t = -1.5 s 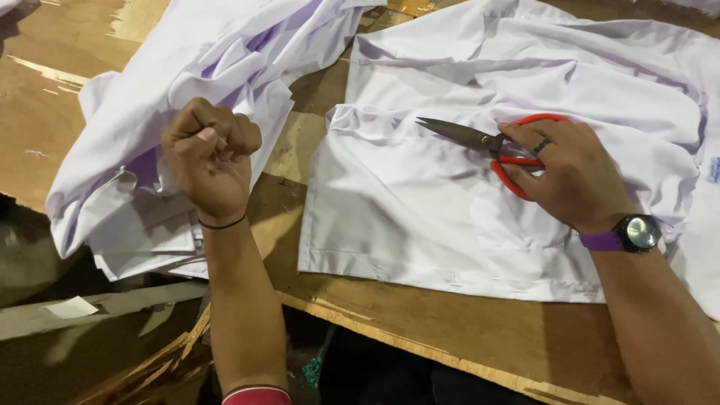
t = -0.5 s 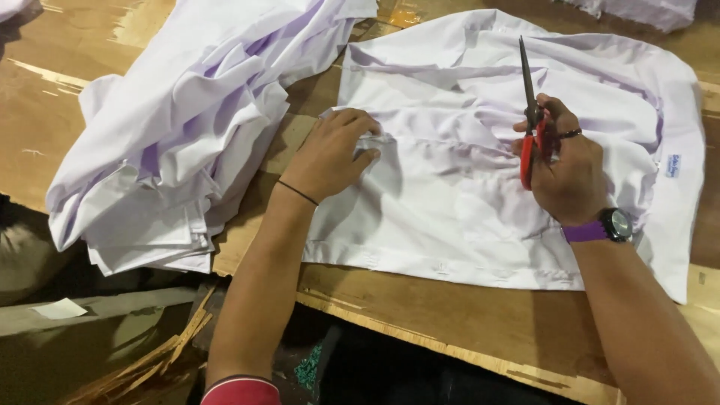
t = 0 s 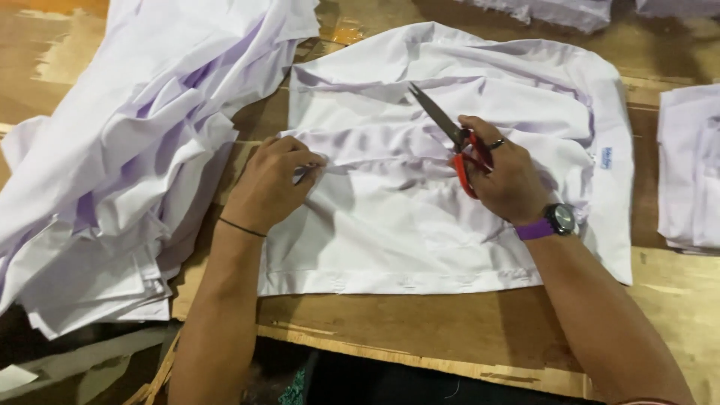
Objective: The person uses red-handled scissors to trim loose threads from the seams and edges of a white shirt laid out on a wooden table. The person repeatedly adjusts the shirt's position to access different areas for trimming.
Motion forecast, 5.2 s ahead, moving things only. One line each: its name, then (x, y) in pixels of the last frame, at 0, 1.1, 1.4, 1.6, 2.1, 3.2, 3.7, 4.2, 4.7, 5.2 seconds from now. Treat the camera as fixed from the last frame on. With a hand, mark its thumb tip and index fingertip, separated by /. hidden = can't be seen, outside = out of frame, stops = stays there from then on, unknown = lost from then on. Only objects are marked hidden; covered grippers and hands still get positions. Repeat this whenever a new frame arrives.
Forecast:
red-handled scissors: (462, 138) (455, 141) (455, 142) (454, 141) (454, 142) (454, 141) (451, 143) (449, 147) (448, 148) (405, 175)
left hand: (317, 173)/(321, 165) (299, 149)/(301, 154) (305, 160)/(303, 152) (306, 167)/(310, 160) (288, 155)/(293, 145) (275, 170)/(284, 141) (276, 162)/(266, 117) (258, 179)/(271, 148) (288, 150)/(291, 147) (315, 174)/(314, 172)
right hand: (459, 158)/(461, 116) (458, 160)/(455, 120) (458, 160)/(456, 122) (458, 159)/(456, 123) (455, 158)/(456, 123) (468, 163)/(456, 125) (464, 163)/(451, 130) (457, 169)/(449, 130) (458, 169)/(449, 131) (422, 198)/(409, 156)

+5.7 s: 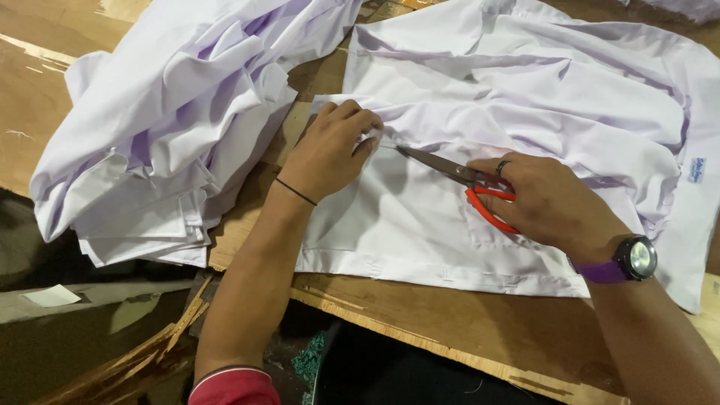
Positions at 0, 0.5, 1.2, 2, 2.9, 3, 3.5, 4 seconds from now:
right hand: (483, 194)/(467, 169) (482, 197)/(469, 168) (482, 195)/(468, 170) (474, 192)/(466, 155) (462, 189)/(458, 151) stops

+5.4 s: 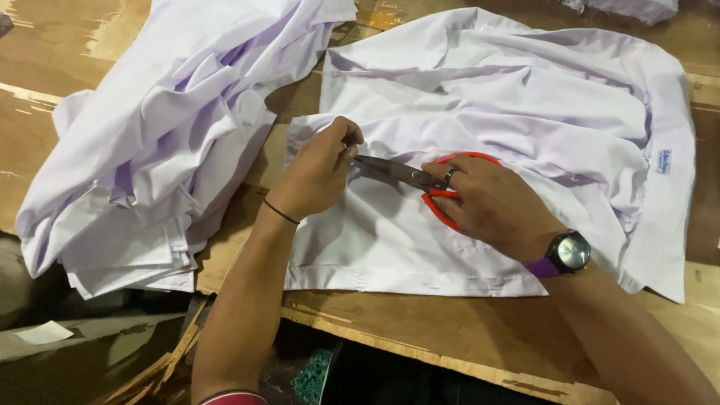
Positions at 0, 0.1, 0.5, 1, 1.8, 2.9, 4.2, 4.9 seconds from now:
red-handled scissors: (425, 180) (427, 182) (438, 175) (429, 182) (391, 173) (385, 171) (365, 167) (361, 165)
left hand: (346, 152)/(358, 144) (346, 152)/(358, 143) (346, 144)/(354, 144) (344, 142)/(351, 141) (328, 128)/(328, 122) (273, 99)/(275, 96) (288, 107)/(292, 104) (290, 110)/(293, 107)
right hand: (431, 198)/(425, 165) (434, 198)/(426, 164) (452, 193)/(441, 164) (441, 198)/(432, 170) (402, 190)/(390, 169) (400, 191)/(387, 160) (373, 184)/(361, 161) (377, 184)/(362, 160)

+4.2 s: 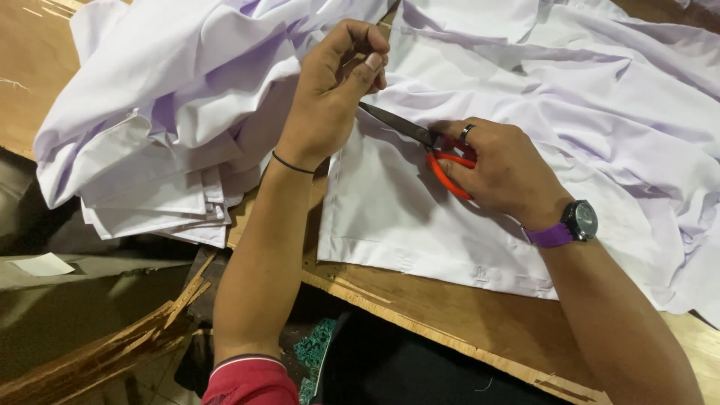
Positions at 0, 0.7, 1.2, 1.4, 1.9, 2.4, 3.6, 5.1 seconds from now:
red-handled scissors: (432, 139) (428, 137) (424, 137) (425, 136) (420, 136) (478, 109) (655, 254) (575, 297)
white shirt with blue collar label: (538, 133) (538, 133) (536, 133) (537, 131) (532, 134) (534, 142) (534, 142) (526, 147)
left hand: (380, 55)/(384, 52) (380, 59)/(385, 56) (381, 56)/(384, 57) (381, 57)/(384, 56) (384, 59)/(386, 59) (319, 36)/(335, 34) (435, 282)/(440, 272) (480, 281)/(484, 275)
right hand: (440, 160)/(427, 132) (443, 160)/(429, 131) (444, 159)/(427, 133) (445, 160)/(429, 139) (436, 158)/(429, 145) (489, 137)/(481, 94) (648, 271)/(671, 248) (583, 321)/(577, 286)

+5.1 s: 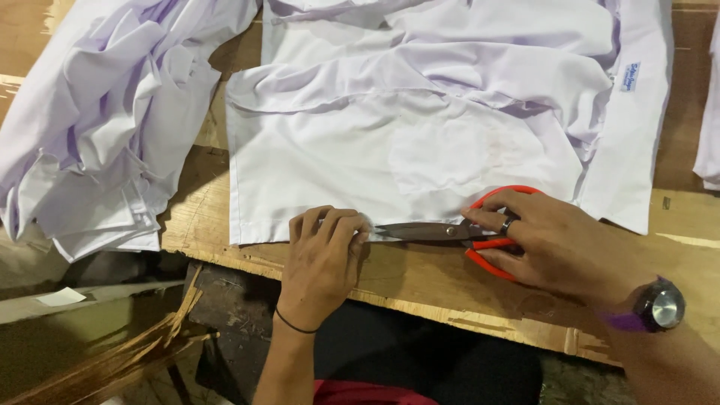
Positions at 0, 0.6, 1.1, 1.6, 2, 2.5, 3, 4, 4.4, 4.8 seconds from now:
red-handled scissors: (466, 233) (471, 236) (465, 237) (464, 236) (462, 236) (410, 229) (395, 227) (389, 230) stops
left hand: (361, 234)/(365, 228) (359, 234)/(363, 230) (358, 236)/(363, 232) (355, 236)/(362, 234) (315, 235)/(326, 231) (256, 231)/(275, 224) (258, 229)/(274, 227) (261, 227)/(274, 235) stops
right hand: (476, 254)/(467, 221) (489, 257)/(471, 221) (480, 256)/(463, 219) (482, 255)/(466, 223) (480, 257)/(463, 223) (430, 245)/(416, 215) (414, 239)/(398, 210) (406, 245)/(390, 213) stops

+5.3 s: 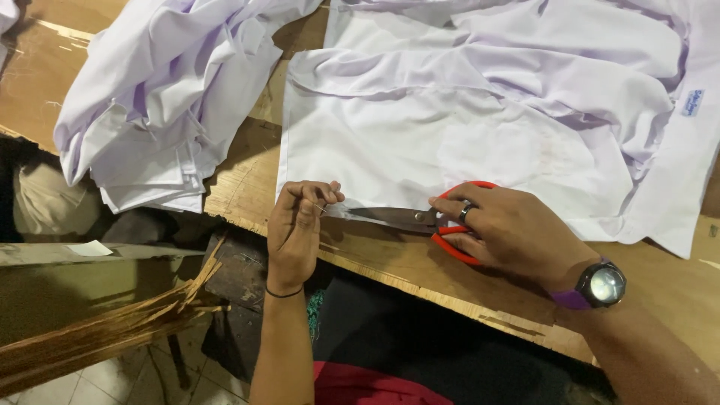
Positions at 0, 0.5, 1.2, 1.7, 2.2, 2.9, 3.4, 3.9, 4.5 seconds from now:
red-handled scissors: (431, 220) (435, 223) (435, 224) (433, 224) (434, 223) (434, 224) (438, 195) (493, 170) (537, 165)
left hand: (303, 198)/(316, 204) (341, 214)/(342, 199) (341, 214)/(347, 216) (340, 213)/(344, 216) (338, 216)/(341, 215) (297, 205)/(301, 206) (236, 264)/(253, 265) (344, 231)/(347, 210) (418, 227)/(428, 212)
right hand: (445, 239)/(435, 205) (447, 241)/(437, 206) (449, 244)/(437, 209) (447, 246)/(436, 211) (448, 237)/(436, 206) (451, 238)/(435, 208) (463, 219)/(447, 180) (509, 201)/(505, 147) (550, 204)/(550, 142)

